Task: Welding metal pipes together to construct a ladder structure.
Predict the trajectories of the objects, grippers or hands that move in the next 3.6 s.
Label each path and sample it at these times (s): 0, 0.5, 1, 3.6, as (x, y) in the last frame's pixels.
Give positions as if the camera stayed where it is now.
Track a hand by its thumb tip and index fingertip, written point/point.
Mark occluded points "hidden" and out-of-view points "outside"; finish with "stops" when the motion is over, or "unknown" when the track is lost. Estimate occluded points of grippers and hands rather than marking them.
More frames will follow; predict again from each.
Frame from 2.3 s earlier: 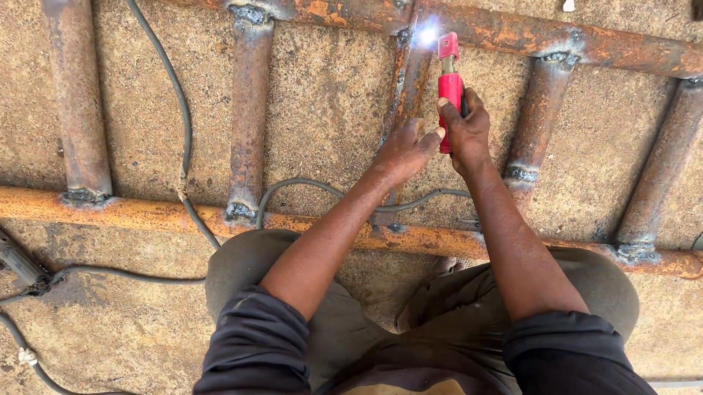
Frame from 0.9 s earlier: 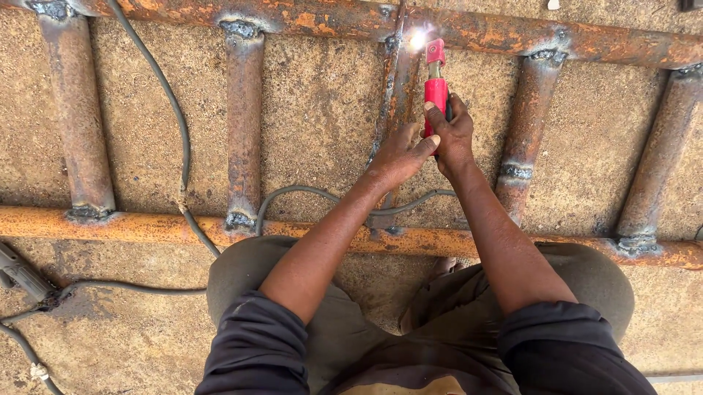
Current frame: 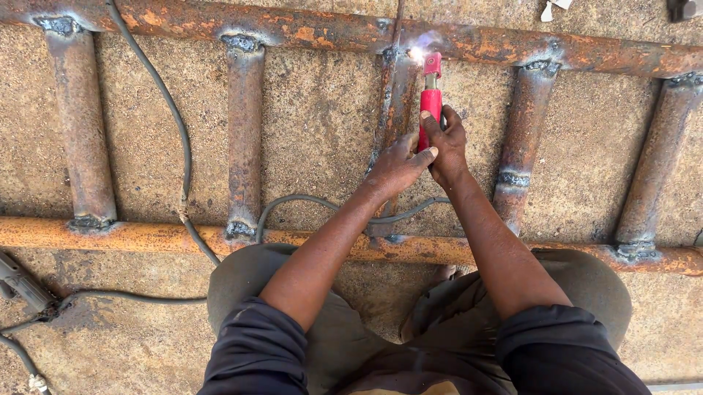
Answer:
right hand: (428, 114)/(440, 106) (427, 112)/(439, 109) (429, 109)/(433, 108) (425, 101)/(417, 113)

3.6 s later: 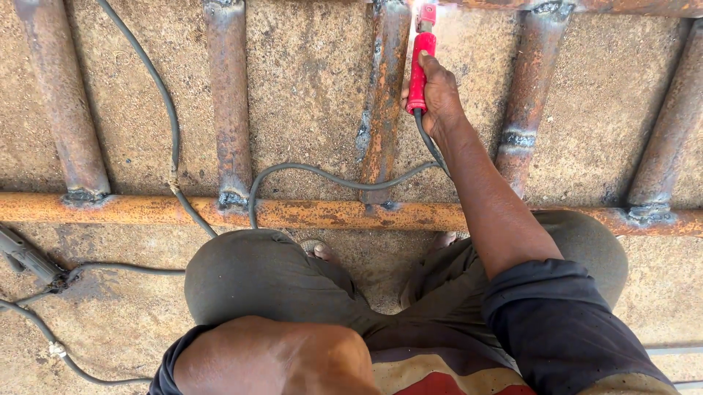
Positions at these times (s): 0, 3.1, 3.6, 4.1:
red electrode holder: (422, 55) (405, 148) hidden hidden

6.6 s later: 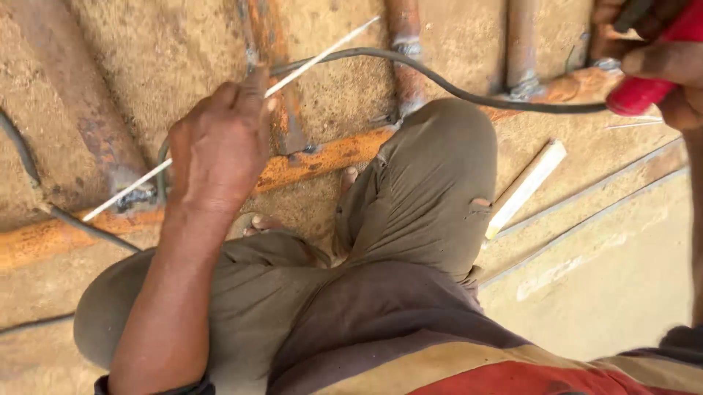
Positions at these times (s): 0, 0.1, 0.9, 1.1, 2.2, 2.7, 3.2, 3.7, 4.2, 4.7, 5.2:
red electrode holder: hidden (630, 135) (475, 122) (495, 131) hidden hidden hidden (412, 22) (402, 16) (400, 16) (395, 13)
white welding rod: (233, 117) (251, 134) (95, 159) (146, 165) (338, 106) (342, 55) (346, 11) outside outside outside outside
left hand: (260, 103)/(254, 63) (285, 129)/(279, 77) (254, 115)/(257, 124) (284, 97)/(286, 112) (358, 106)/(373, 81) unknown

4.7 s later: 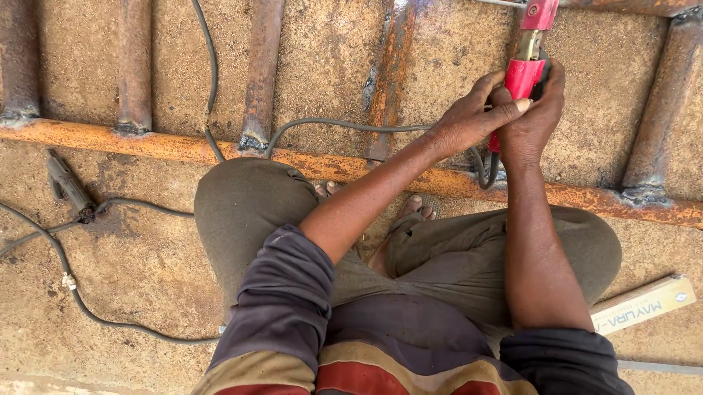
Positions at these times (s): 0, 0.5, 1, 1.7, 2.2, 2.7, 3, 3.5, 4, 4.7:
red electrode holder: (523, 77) (522, 72) (522, 72) (524, 72) (522, 70) (515, 67) stops
white welding rod: (500, 3) outside hidden hidden hidden hidden hidden hidden hidden hidden
left hand: (523, 107)/(501, 73) (523, 105)/(500, 70) (523, 104)/(499, 68) (523, 102)/(502, 67) (522, 100)/(500, 67) (518, 97)/(496, 64) stops
right hand: (500, 88)/(540, 57) (501, 91)/(545, 53) (502, 90)/(557, 50) (506, 95)/(559, 53) (508, 98)/(561, 52) (499, 91)/(552, 48) stops

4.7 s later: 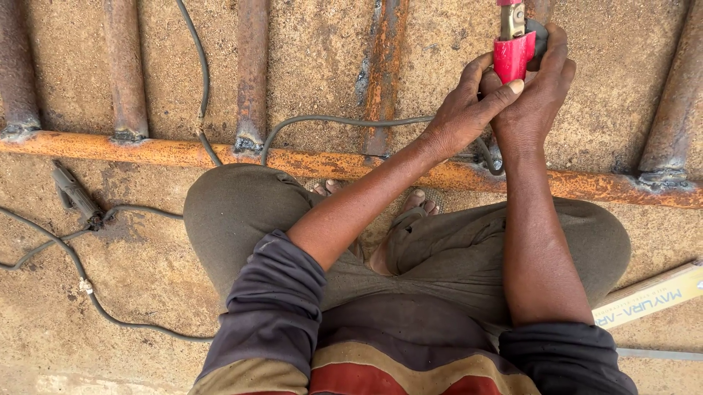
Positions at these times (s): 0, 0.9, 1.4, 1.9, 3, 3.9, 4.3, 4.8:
red electrode holder: (512, 56) (512, 55) (503, 52) stops
left hand: (514, 89)/(492, 52) (513, 90)/(494, 53) (509, 85)/(486, 49) (500, 79)/(478, 45) (499, 80)/(478, 45) (502, 81)/(482, 47) stops
right hand: (500, 81)/(554, 30) (500, 84)/(556, 29) (491, 82)/(542, 23) (487, 75)/(538, 19) (487, 78)/(535, 17) (489, 79)/(539, 20) stops

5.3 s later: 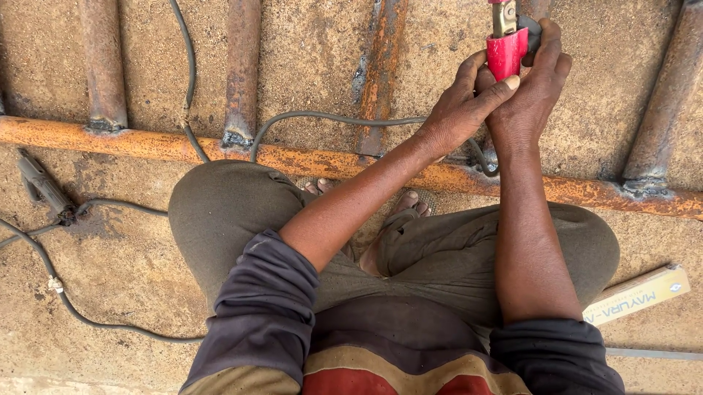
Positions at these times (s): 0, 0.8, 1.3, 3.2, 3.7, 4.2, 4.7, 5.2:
red electrode holder: (505, 54) (505, 51) (496, 49) hidden (486, 60) stops
left hand: (508, 86)/(490, 50) (510, 84)/(487, 48) (500, 82)/(476, 48) (484, 96)/(477, 107) (484, 78)/(468, 55) (479, 77)/(465, 54) stops
right hand: (493, 81)/(549, 27) (490, 78)/(550, 24) (484, 80)/(538, 20) (479, 81)/(500, 82) (474, 72)/(526, 31) (465, 75)/(518, 31) stops

